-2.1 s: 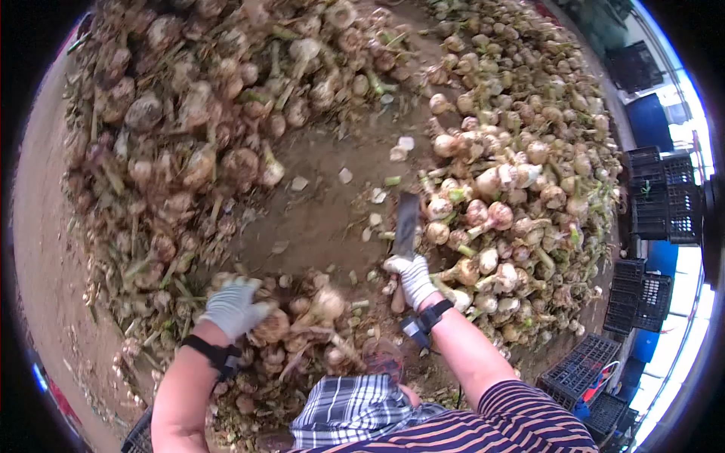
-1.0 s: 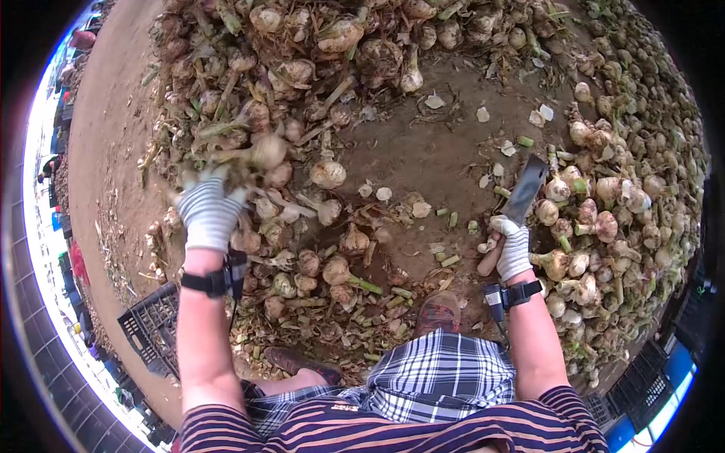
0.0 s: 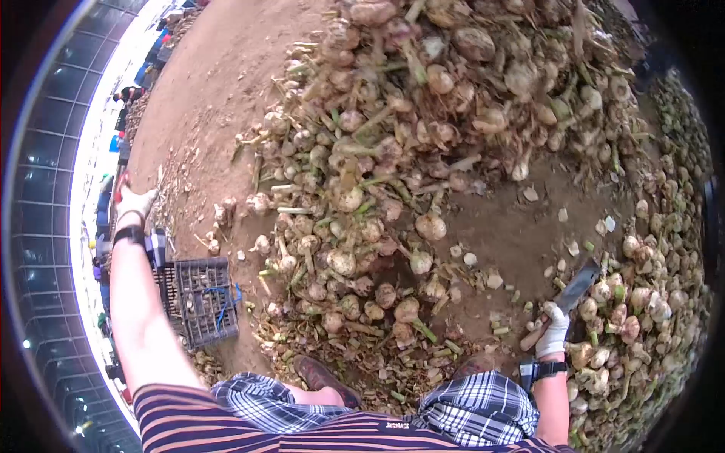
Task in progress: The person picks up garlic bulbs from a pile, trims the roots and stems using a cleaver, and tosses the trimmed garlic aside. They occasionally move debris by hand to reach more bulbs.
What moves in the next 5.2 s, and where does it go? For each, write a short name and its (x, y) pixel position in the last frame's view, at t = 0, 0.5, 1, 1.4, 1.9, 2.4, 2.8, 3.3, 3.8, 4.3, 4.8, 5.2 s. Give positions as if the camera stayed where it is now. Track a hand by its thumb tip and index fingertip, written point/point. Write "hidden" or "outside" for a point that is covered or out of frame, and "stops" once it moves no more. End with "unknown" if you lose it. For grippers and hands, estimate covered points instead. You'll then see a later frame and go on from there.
cleaver with wooden handle: (573, 292) (574, 291) (575, 289) (574, 289) (574, 289) (574, 290) (573, 290) (552, 288) (476, 312) (535, 296) (474, 316) (482, 325)
small garlic bulb with thin dry stalk: hidden hidden hidden hidden (399, 220) (176, 225) hidden hidden hidden hidden hidden hidden
large pale garlic bulb with stem: (431, 226) (431, 226) (431, 226) (431, 226) (431, 226) (431, 226) (431, 226) (464, 253) (481, 289) (465, 264) (479, 291) (471, 306)
left hand: (145, 186)/(124, 178) (415, 240)/(428, 206) (425, 210)/(414, 181) (412, 220)/(412, 193) (403, 218)/(406, 196) (176, 224)/(183, 227) (251, 209)/(251, 200) (465, 278)/(464, 231) (494, 315)/(488, 280) (484, 299)/(470, 236) (475, 281)/(485, 287) (481, 340)/(475, 296)
right hand: (550, 304)/(549, 307) (549, 303)/(550, 310) (549, 305)/(549, 308) (549, 306)/(547, 308) (547, 306)/(547, 309) (548, 302)/(549, 309) (547, 303)/(548, 308) (531, 314)/(532, 312) (500, 333)/(507, 329) (530, 321)/(530, 318) (500, 334)/(506, 327) (504, 334)/(509, 328)

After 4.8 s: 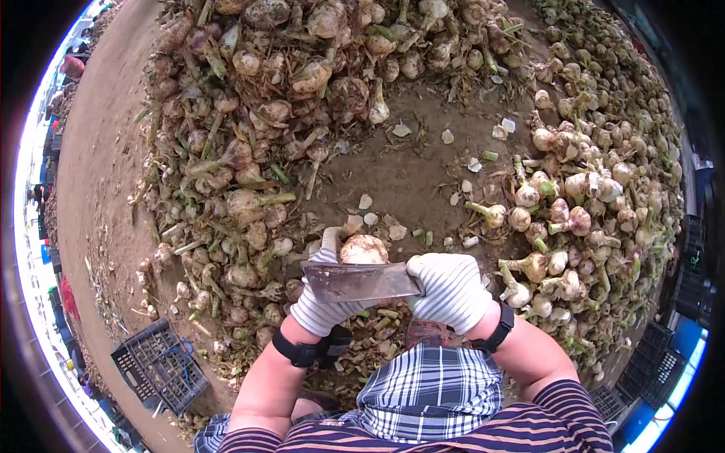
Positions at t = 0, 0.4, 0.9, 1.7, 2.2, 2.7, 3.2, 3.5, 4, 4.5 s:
cleaver with wooden handle: (372, 281) (394, 284) (437, 219) (447, 240) (433, 235) (375, 278) (449, 225) (420, 229) (408, 268) (456, 228)
large pale garlic bulb with stem: (364, 253) (366, 271) (327, 218) hidden hidden hidden hidden hidden hidden hidden
brownish garlic bulb: (336, 269) (336, 269) (336, 269) (336, 269) (345, 251) (363, 249) (343, 229) (350, 228) (342, 227) hidden
left hand: (341, 246)/(369, 246) (392, 303)/(362, 259) (308, 214)/(335, 205) (364, 194)/(349, 171) (343, 269)/(340, 231) (376, 255)/(371, 229) (368, 248)/(344, 206) (361, 240)/(357, 223) (366, 240)/(380, 205) (254, 206)/(221, 213)
right hand: (410, 288)/(414, 278) (424, 284)/(426, 276) (410, 268)/(411, 264) (436, 281)/(439, 280) (437, 274)/(435, 270) (417, 283)/(423, 274) (452, 258)/(452, 256) (414, 271)/(410, 269) (415, 304)/(414, 303) (444, 270)/(445, 269)

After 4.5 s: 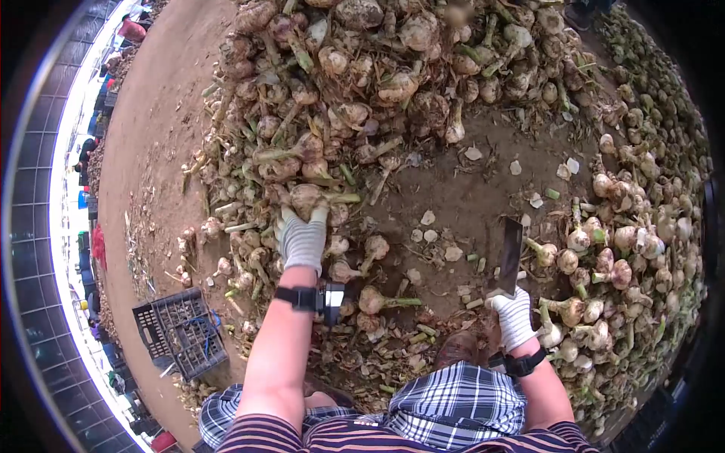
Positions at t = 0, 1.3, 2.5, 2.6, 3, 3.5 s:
cleaver with wooden handle: (510, 260) (493, 253) (471, 269) (465, 274) (443, 288) (492, 262)
large garlic bulb with thick green stem: (306, 200) (140, 270) hidden hidden hidden hidden
small reddish garlic bulb: hidden hidden (446, 231) (437, 236) (432, 261) (411, 237)
left hand: (318, 202)/(282, 202) (134, 258)/(141, 263) (448, 250)/(454, 220) (447, 255)/(450, 224) (453, 287)/(449, 261) (433, 263)/(410, 217)
right hand: (491, 299)/(492, 298) (485, 291)/(482, 286) (498, 285)/(504, 286) (493, 290)/(498, 288) (471, 295)/(478, 292) (492, 293)/(494, 291)

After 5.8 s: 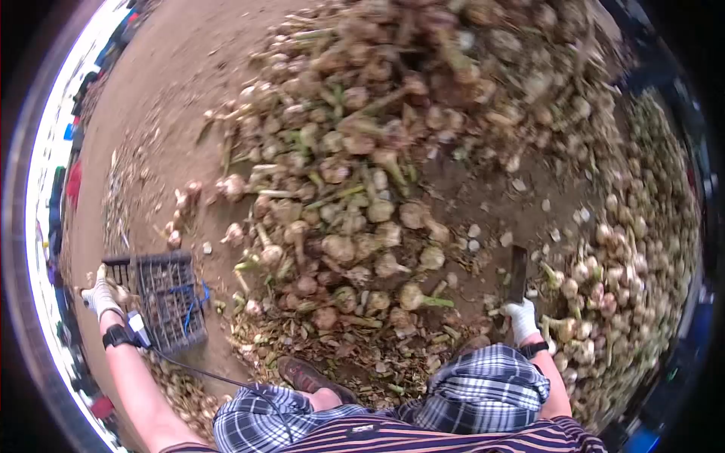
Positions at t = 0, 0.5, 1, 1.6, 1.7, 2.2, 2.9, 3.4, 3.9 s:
cleaver with wooden handle: (518, 279) (518, 283) (503, 287) (492, 310) (509, 281) (513, 277) (514, 280) (512, 285) (508, 295)
large tan garlic bulb: (415, 215) (412, 219) (490, 253) (490, 285) (501, 307) hidden hidden hidden hidden
pinkish garlic bulb: hidden hidden hidden hidden hidden hidden (457, 307) (470, 307) (496, 286)
left hand: (104, 257)/(98, 260) (438, 226)/(405, 203) (498, 282)/(505, 257) (499, 324)/(492, 274) (520, 321)/(507, 276) (466, 246)/(461, 225) (457, 314)/(441, 292) (474, 309)/(470, 281) (493, 295)/(495, 282)
right hand: (504, 308)/(506, 307) (505, 311)/(507, 309) (521, 302)/(526, 303) (510, 314)/(515, 310) (520, 307)/(522, 304) (508, 307)/(507, 305) (509, 311)/(509, 304) (512, 312)/(509, 311) (518, 315)/(519, 311)

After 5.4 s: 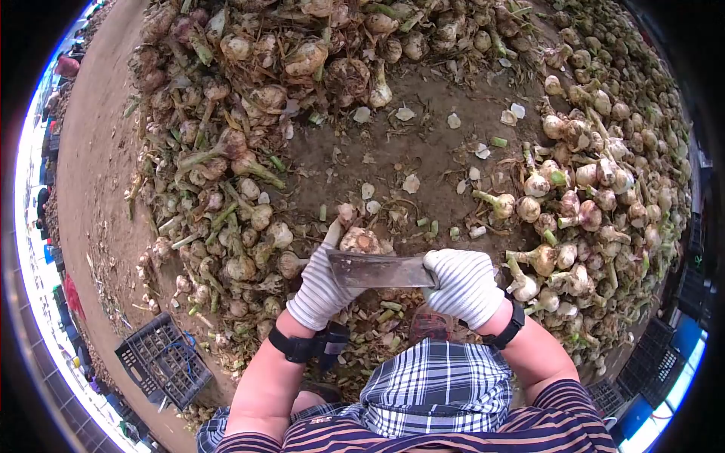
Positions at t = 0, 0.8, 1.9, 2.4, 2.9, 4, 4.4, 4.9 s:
cleaver with wooden handle: (389, 271) (430, 235) (449, 226) (402, 231) (363, 273) (428, 205) (424, 238) (461, 220)
pinkish garlic bulb: (360, 243) (341, 230) hidden hidden hidden hidden hidden hidden
garlic bulb with long green stem: (244, 162) (244, 162) (245, 165) (343, 209) (352, 243) (361, 224) (343, 250) hidden
reddish garlic bulb with stem: (231, 143) (231, 143) (231, 143) (231, 143) (231, 143) (231, 143) (231, 143) (256, 163)
left hand: (367, 255)/(364, 220) (370, 250)/(346, 211) (271, 165)/(261, 174) (343, 245)/(329, 209) (339, 238)/(359, 222) (332, 210)/(358, 202) (321, 231)/(339, 205) (278, 169)/(232, 163)
right hand: (433, 280)/(434, 271) (444, 267)/(440, 267) (451, 268)/(449, 260) (436, 249)/(439, 246) (410, 278)/(412, 269) (427, 246)/(423, 243) (439, 269)/(441, 266) (456, 258)/(455, 254)

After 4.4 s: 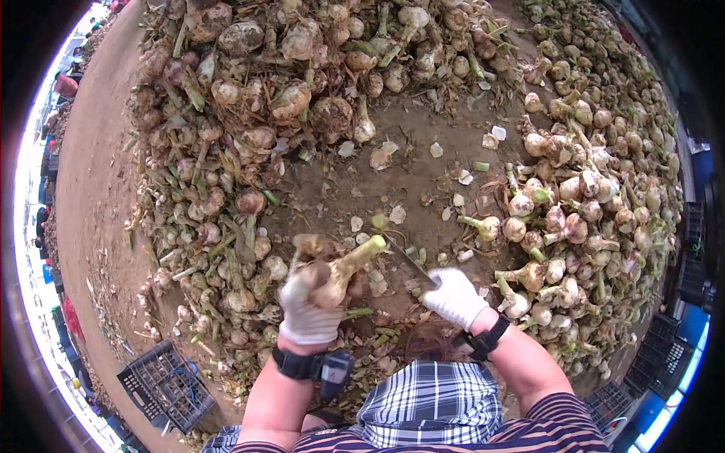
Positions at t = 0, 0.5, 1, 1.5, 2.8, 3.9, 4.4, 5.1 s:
cleaver with wooden handle: (411, 266) (447, 246) (372, 276) (373, 298) (405, 283) (397, 268) (368, 294) (414, 278)
reddish garlic bulb with stem: (250, 202) (249, 200) (338, 250) (344, 281) (324, 297) hidden hidden hidden
round cream garlic bulb: hidden hidden hidden hidden hidden (316, 235) (351, 262) (369, 333)
tan garlic bulb with pale stem: hidden hidden hidden hidden hidden (352, 241) (374, 243) (374, 243)
left hand: (309, 268)/(325, 242) (271, 206)/(228, 200) (320, 241)/(346, 232) (346, 281)/(354, 267) (296, 288)/(319, 275) (332, 246)/(310, 217) (363, 279)/(344, 232) (384, 326)/(368, 289)
right hand: (427, 294)/(430, 291) (444, 282)/(443, 278) (411, 282)/(415, 277) (398, 300)/(406, 291) (414, 306)/(415, 308) (420, 285)/(425, 282) (406, 298)/(414, 293) (441, 296)/(444, 289)

